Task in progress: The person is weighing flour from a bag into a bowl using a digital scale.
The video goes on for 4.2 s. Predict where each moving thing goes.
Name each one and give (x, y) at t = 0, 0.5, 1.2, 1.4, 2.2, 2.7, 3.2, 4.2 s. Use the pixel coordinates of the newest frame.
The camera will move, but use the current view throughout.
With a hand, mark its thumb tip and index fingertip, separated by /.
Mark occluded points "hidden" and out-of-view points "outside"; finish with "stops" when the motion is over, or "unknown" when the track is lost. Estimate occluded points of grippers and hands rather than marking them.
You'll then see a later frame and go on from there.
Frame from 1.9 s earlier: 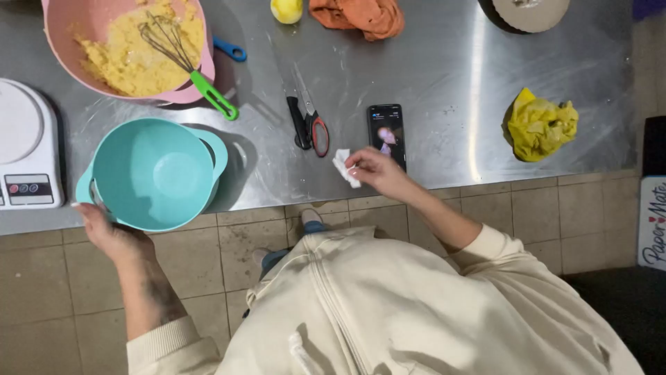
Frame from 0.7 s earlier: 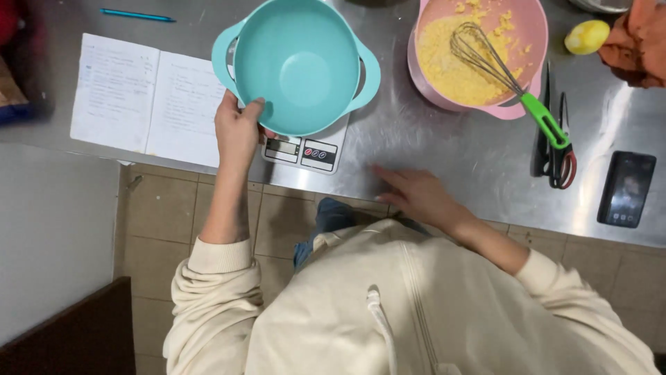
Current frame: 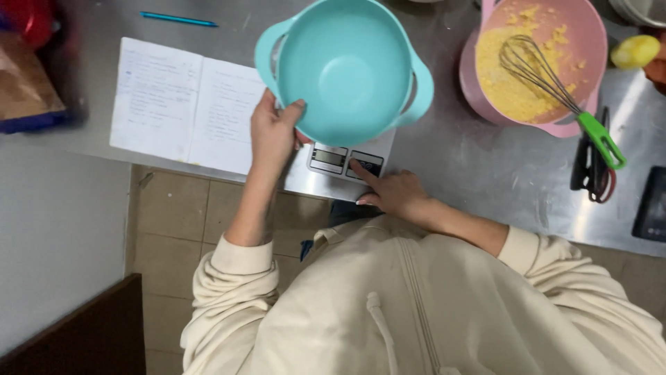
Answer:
teal two-handled bowl: (344, 71) (364, 79) (366, 81) (367, 82) (361, 78) stops
left hand: (297, 99)/(293, 81) (323, 105)/(314, 90) (326, 102)/(319, 85) (329, 103)/(323, 86) (296, 153)/(292, 138) (297, 163)/(298, 148) (273, 175)/(290, 171) (211, 164)/(201, 153)
right hand: (356, 204)/(351, 161) (374, 198)/(370, 162) (399, 200)/(394, 191) (398, 202)/(393, 194) (392, 195)/(384, 179) (390, 195)/(391, 157) (385, 202)/(386, 160) (386, 202)/(391, 200)

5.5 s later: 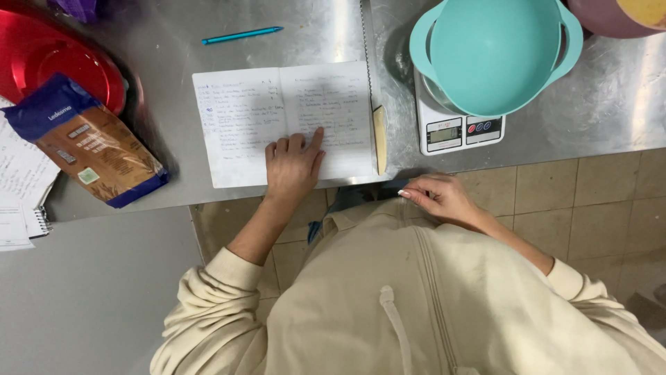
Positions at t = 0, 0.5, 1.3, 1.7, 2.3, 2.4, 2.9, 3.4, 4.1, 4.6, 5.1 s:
white and orange flour bag: hidden hidden hidden hidden hidden hidden hidden hidden (518, 81) (528, 96) (543, 99)
left hand: (320, 155)/(318, 133) (322, 150)/(322, 128) (294, 125)/(299, 100) (398, 140)/(400, 121) (557, 188)/(554, 177) (568, 182)/(566, 170) (590, 110)/(583, 105) (565, 89)/(565, 65) (519, 94)/(512, 80) (526, 110)/(528, 88) (538, 113)/(546, 84)
right hand: (407, 197)/(407, 190) (404, 197)/(406, 192) (429, 209)/(429, 204) (507, 237)/(503, 234) (592, 257)/(583, 255) (596, 255)/(586, 254) (617, 192)/(604, 192) (584, 195)/(572, 197) (512, 236)/(506, 236) (503, 243)/(496, 245) (515, 240)/(508, 241)

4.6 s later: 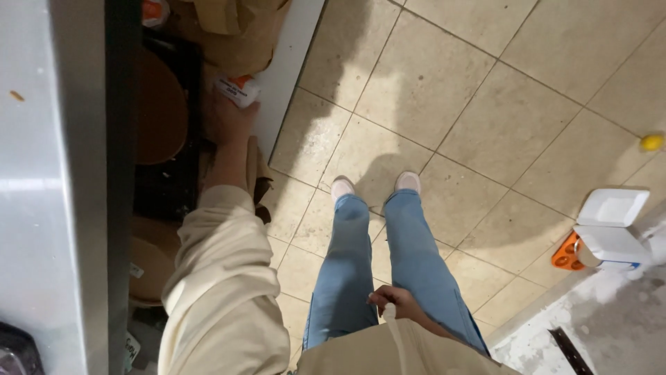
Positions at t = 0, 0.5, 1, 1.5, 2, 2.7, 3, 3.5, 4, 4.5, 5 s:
white and orange flour bag: (237, 90) (239, 100) (186, 352) hidden hidden hidden hidden hidden hidden hidden hidden
left hand: (258, 105)/(224, 83) (259, 118)/(215, 86) outside/(113, 320) unknown
right hand: (373, 297)/(370, 300) (374, 300)/(369, 301) outside/(312, 364) unknown

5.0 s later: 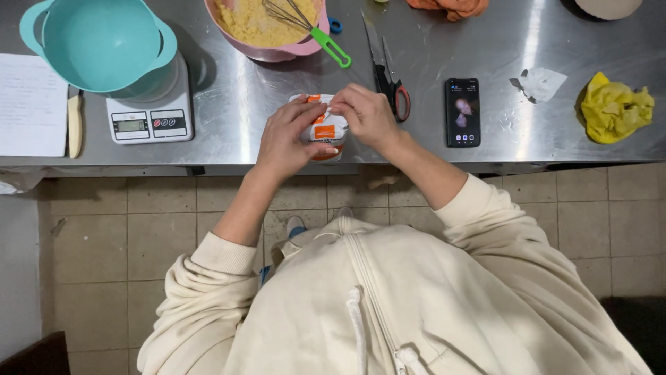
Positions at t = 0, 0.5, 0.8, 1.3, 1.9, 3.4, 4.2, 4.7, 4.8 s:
white and orange flour bag: (326, 127) (323, 128) (322, 132) (316, 130) (313, 133) (322, 130) (317, 131) (318, 125) (309, 117)
left hand: (331, 153)/(324, 106) (334, 145)/(298, 83) (335, 143)/(297, 85) (331, 137)/(272, 82) (327, 137)/(301, 107) (297, 116)/(296, 114) (302, 100)/(291, 100) (293, 92)/(284, 95) (273, 86)/(267, 88)
right hand: (337, 105)/(337, 104) (336, 123)/(335, 119) (335, 116)/(335, 114) (329, 109)/(333, 108) (316, 120)/(320, 118) (322, 102)/(327, 107) (313, 111)/(309, 98) (341, 102)/(333, 92) (378, 94)/(365, 84)

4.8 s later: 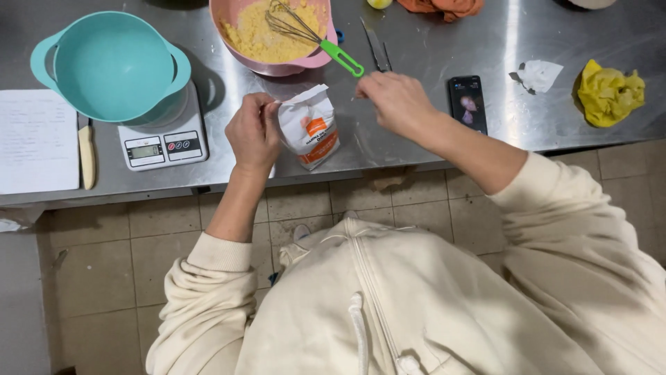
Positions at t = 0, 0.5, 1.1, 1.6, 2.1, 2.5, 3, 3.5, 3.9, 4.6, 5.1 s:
white and orange flour bag: (311, 127) (303, 128) (308, 127) (312, 129) (307, 135) (305, 138) (308, 133) (305, 134) (303, 137) (304, 140) (299, 144)
left hand: (275, 100)/(269, 102) (268, 92)/(259, 95) (300, 112)/(285, 105) (298, 114)/(297, 114) (298, 106)/(292, 102) (289, 115)/(284, 113) (305, 145)/(303, 134) (297, 140)/(296, 139) (298, 130)/(285, 125) (295, 129)/(285, 115) (292, 129)/(274, 122)
right hand: (377, 100)/(364, 92) (313, 98)/(312, 95) (314, 98)/(315, 95) (318, 117)/(297, 93) (315, 117)/(301, 94) (313, 112)/(320, 106) (331, 118)/(344, 98) (318, 129)/(322, 127) (314, 138)/(318, 132) (304, 139)/(308, 112) (295, 145)/(300, 119)

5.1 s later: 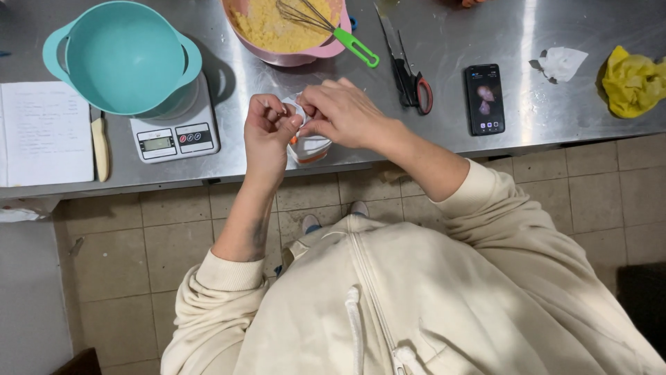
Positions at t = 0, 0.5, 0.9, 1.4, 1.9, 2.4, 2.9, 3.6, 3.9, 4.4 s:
white and orange flour bag: (306, 133) (304, 130) (307, 131) (305, 132) (307, 134) (318, 134) (316, 124) (334, 128) (332, 122) (330, 119)
red and black scissors: (415, 79) (415, 79) (415, 79) (415, 79) (415, 79) (415, 79) (415, 79) (420, 76) (422, 88) (466, 118)
left hand: (299, 118)/(281, 110) (296, 116)/(279, 109) (298, 118)/(280, 112) (290, 120)/(266, 118) (288, 124)/(264, 134) (226, 122)/(211, 142) (272, 114)/(280, 103) (315, 120)/(321, 111) (335, 115)/(335, 101) (335, 103)/(328, 94)
right hand: (302, 135)/(307, 108) (303, 140)/(317, 109) (301, 134)/(311, 120) (302, 136)/(315, 126) (302, 137)/(319, 131) (323, 132)/(337, 132) (341, 100)/(339, 99) (419, 99)/(435, 101) (428, 111)/(445, 96) (456, 143)/(479, 132)

